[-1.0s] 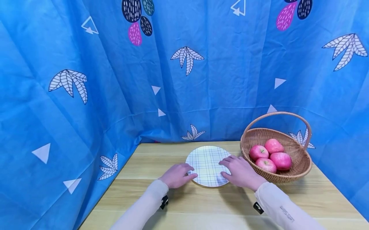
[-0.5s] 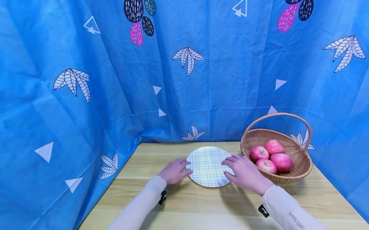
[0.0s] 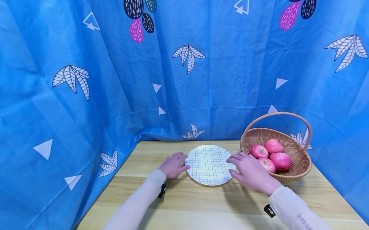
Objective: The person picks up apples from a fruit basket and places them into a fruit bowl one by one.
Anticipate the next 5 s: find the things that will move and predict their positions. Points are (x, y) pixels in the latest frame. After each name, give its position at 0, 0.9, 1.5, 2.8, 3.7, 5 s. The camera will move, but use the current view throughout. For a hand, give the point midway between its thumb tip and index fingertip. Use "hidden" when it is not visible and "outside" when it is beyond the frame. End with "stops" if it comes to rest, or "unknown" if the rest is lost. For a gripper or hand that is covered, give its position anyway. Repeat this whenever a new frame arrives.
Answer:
right hand: (225, 167) (232, 166) (237, 164) (256, 155) (262, 135) (264, 130)

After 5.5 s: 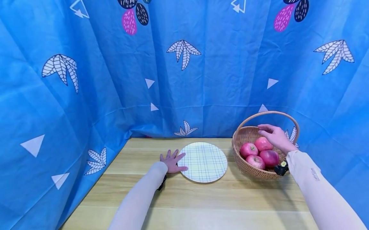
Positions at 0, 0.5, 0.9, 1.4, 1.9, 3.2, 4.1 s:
right hand: (257, 129) (258, 130) (258, 132) (260, 133) (260, 134) (260, 137) (259, 142)

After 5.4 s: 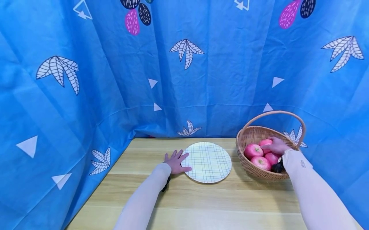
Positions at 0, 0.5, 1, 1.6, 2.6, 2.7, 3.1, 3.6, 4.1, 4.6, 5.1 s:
pink-red apple: (267, 146) (267, 146) (267, 146) (268, 146) (270, 144) (270, 144) (271, 144) (272, 143) (273, 144) stops
right hand: (263, 145) (262, 147) (262, 146) (264, 146) (265, 141) (265, 141) (266, 140) (267, 139) (270, 139) (270, 140) (268, 142)

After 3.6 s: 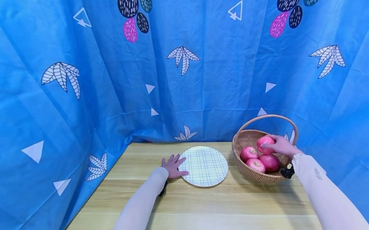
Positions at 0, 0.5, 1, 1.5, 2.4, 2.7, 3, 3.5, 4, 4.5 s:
pink-red apple: (266, 145) (267, 146) (268, 146) (267, 148) (259, 148) (255, 147) (250, 146) (241, 145) (232, 146) (225, 144)
right hand: (261, 141) (264, 141) (264, 142) (262, 144) (253, 145) (251, 144) (247, 143) (237, 143) (227, 144) (219, 142)

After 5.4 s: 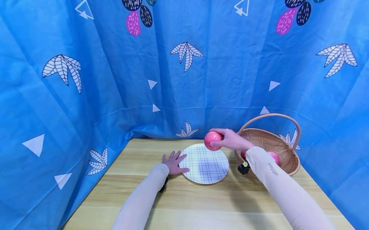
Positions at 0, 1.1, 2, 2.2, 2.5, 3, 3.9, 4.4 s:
pink-red apple: (213, 141) (205, 145) (204, 148) (204, 149) (203, 150) (200, 152) (198, 153) (196, 155)
right hand: (207, 139) (200, 143) (199, 146) (199, 147) (197, 148) (194, 149) (192, 148) (193, 154)

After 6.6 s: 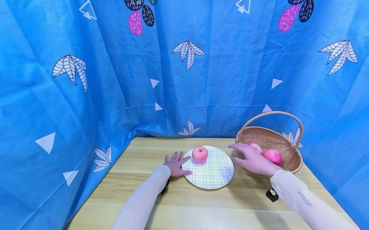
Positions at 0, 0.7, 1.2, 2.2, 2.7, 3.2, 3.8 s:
right hand: (228, 154) (249, 161) (250, 168) (251, 173) (251, 168) (253, 156) (265, 143)

